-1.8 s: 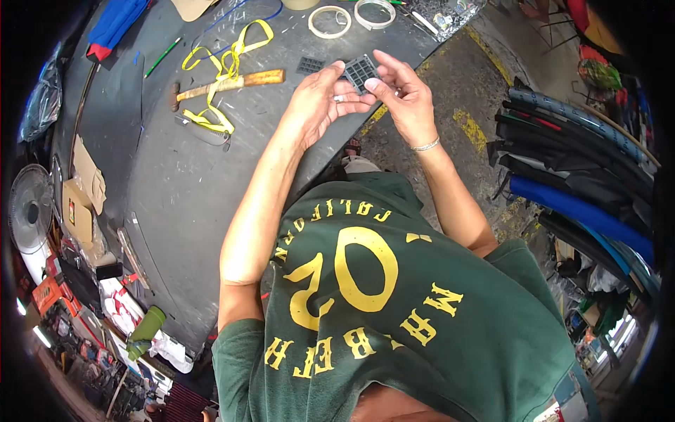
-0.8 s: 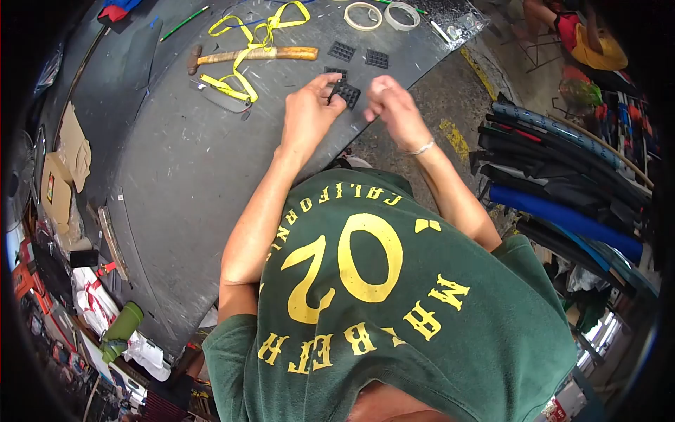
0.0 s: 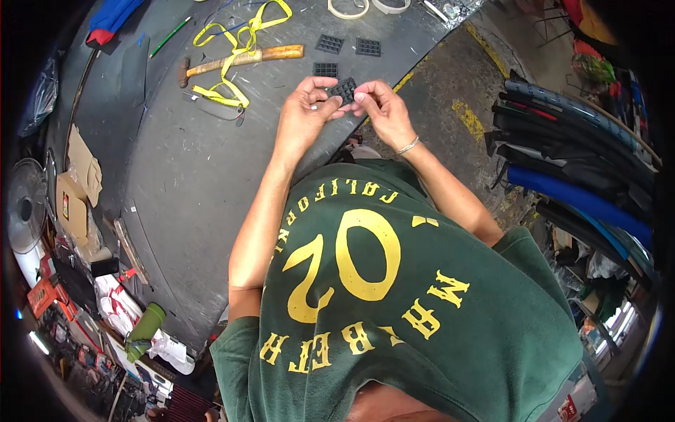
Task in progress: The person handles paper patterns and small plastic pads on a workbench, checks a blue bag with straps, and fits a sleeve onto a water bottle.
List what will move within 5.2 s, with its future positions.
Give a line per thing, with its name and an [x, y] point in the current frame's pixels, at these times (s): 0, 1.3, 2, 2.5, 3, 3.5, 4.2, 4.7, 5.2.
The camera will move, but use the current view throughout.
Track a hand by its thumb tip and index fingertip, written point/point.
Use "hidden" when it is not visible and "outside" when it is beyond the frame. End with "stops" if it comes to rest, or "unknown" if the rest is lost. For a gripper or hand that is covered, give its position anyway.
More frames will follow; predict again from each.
black plastic grid pad: [343, 91] [349, 93] [359, 61] stops
black plastic grid pad: [368, 46] [368, 46] [375, 49] [367, 56] [367, 72] [361, 76] [365, 77] [358, 81] [373, 88]
left hand: [339, 98]/[335, 82] [347, 101]/[340, 89] [341, 67]/[359, 61] [367, 60]/[358, 46] [366, 76]/[360, 65] [357, 79]/[355, 69] [366, 83]/[361, 65] [355, 80]/[351, 61] [375, 93]/[368, 80]
right hand: [356, 97]/[354, 94] [372, 98]/[367, 101] [374, 54]/[383, 39] [392, 48]/[389, 37] [374, 60]/[372, 58] [414, 58]/[408, 62] [379, 80]/[378, 73] [417, 66]/[412, 73] [386, 76]/[384, 74]

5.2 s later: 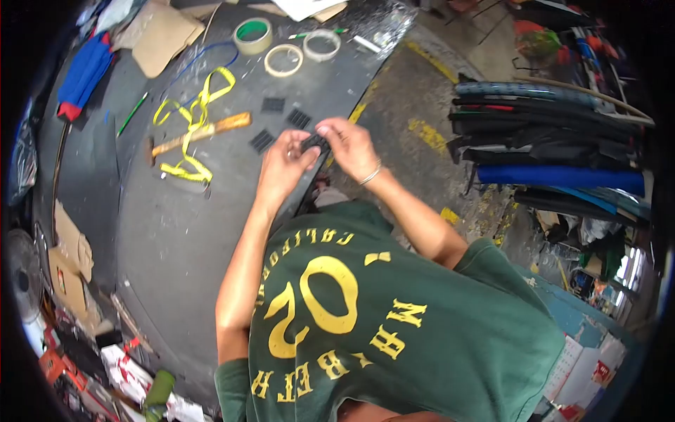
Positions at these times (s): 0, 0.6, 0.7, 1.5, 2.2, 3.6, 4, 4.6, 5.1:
black plastic grid pad: [314, 143] [299, 141] [298, 140] [312, 131] [300, 126] [319, 93] [312, 95] stops
left hand: [316, 149]/[308, 137] [300, 144]/[294, 137] [299, 143]/[295, 137] [273, 151]/[263, 133] [274, 117]/[278, 98] [316, 105]/[314, 88] [296, 107]/[287, 86] [198, 215]/[190, 208] [198, 215]/[190, 206]
right hand: [323, 130]/[321, 128] [326, 116]/[324, 125] [343, 108]/[337, 120] [313, 138]/[315, 120] [300, 134]/[295, 120] [323, 96]/[325, 87] [324, 97]/[326, 83] [295, 106]/[305, 90] [283, 102]/[299, 82]

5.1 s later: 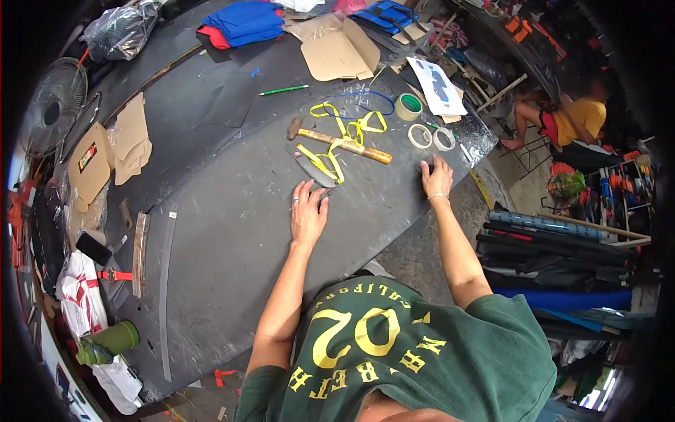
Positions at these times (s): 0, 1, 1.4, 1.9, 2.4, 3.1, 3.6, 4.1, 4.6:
wide tape roll with green core: [408, 107] [408, 107] [408, 107] [395, 73] [354, 64] stops
blue bag with black straps: [385, 15] [385, 15] [385, 15] [385, 15] [385, 15] [394, 21] [392, 90] [345, 176] [332, 178]
left hand: [325, 200]/[322, 190] [324, 167]/[304, 154] [363, 75]/[360, 60] [364, 78]/[356, 64] [291, 178]/[270, 172] [294, 180]/[270, 175] [375, 115]/[365, 110] [338, 155]/[322, 163] [319, 176]/[307, 187]
right hand: [421, 163]/[433, 156] [357, 73]/[354, 70] [399, 85]/[398, 80] [408, 78]/[407, 75] [399, 22]/[398, 20] [412, 8]/[406, 9] [445, 95]/[427, 85] [452, 100]/[453, 102] [449, 104]/[457, 103]

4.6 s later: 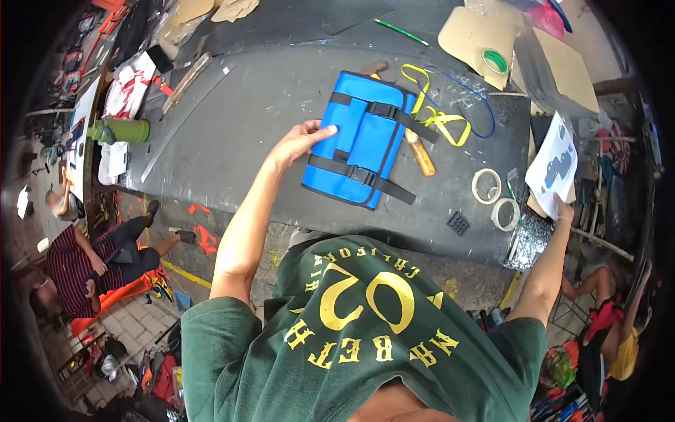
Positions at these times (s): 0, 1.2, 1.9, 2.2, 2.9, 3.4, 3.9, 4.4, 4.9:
blue bag with black straps: [359, 140] [286, 134] [207, 139] [244, 147] [249, 150] [256, 152] [235, 166] [212, 162] [100, 150]
white paper with printed bag design: [553, 167] [482, 115] [279, 139] [289, 153] [296, 152] [298, 143] [284, 144] [260, 141] [127, 123]
left hand: [336, 129]/[330, 128] [251, 138]/[261, 131] [181, 139]/[198, 132] [235, 147]/[238, 134] [240, 139]/[231, 134] [242, 142]/[241, 135] [213, 157]/[226, 140] [203, 172]/[195, 145] [89, 170]/[79, 160]
right hand: [554, 195]/[561, 202] [506, 169]/[513, 158] [277, 174]/[283, 172] [289, 161]/[285, 169] [284, 167]/[287, 157] [259, 161]/[267, 148] [255, 171]/[258, 153] [242, 164]/[246, 153] [222, 162]/[232, 150]

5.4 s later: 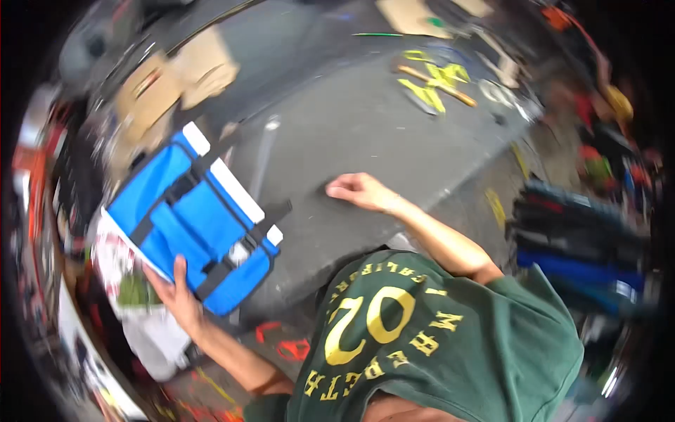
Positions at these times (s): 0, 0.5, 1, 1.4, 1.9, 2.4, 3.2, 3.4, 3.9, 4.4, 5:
blue bag with black straps: [192, 224] [301, 196] [410, 123] [491, 59] [485, 53] stops
white paper with printed bag design: [236, 190] [349, 188] [446, 124] [512, 77] [493, 71] stops
thin cream tape roll: [489, 90] [489, 90] [489, 90] [489, 90] [489, 90] [489, 90] [482, 98] [470, 65] hidden hidden hidden
thin white tape roll: [505, 96] [505, 96] [505, 96] [505, 96] [506, 97] [506, 98] [511, 111] [504, 88] outside hidden hidden
left hand: [178, 256]/[149, 248] [275, 206]/[259, 176] [388, 161]/[373, 137] [482, 68]/[467, 59] [462, 90]/[451, 88] [404, 134]/[394, 135] [488, 107]/[490, 103] [483, 75]/[479, 71] unknown
right hand: [332, 192]/[331, 192] [333, 220]/[335, 182] [440, 144]/[438, 119] [501, 79]/[498, 72] [490, 59]/[488, 62] [508, 103]/[510, 100] [519, 117]/[517, 114] [515, 95]/[511, 92] [506, 14]/[502, 7] unknown

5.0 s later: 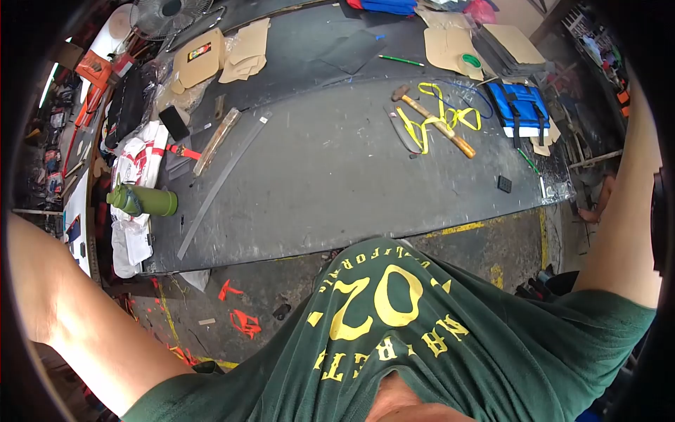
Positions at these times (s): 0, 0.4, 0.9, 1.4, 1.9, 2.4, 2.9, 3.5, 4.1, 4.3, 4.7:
green water bottle with sleeve: [142, 200] [142, 200] [142, 200] [142, 200] [142, 200] [142, 200] [142, 200] [141, 196] [274, 180] [290, 176] [269, 178]
left hand: [85, 143]/[88, 119] [156, 196]/[153, 177] [241, 260]/[235, 250] [291, 297]/[283, 294] [302, 301]/[292, 300] [209, 237]/[196, 230] [122, 198]/[106, 206] [141, 191]/[115, 195] [284, 202]/[251, 158] [299, 199]/[262, 158] [281, 201]/[258, 152]

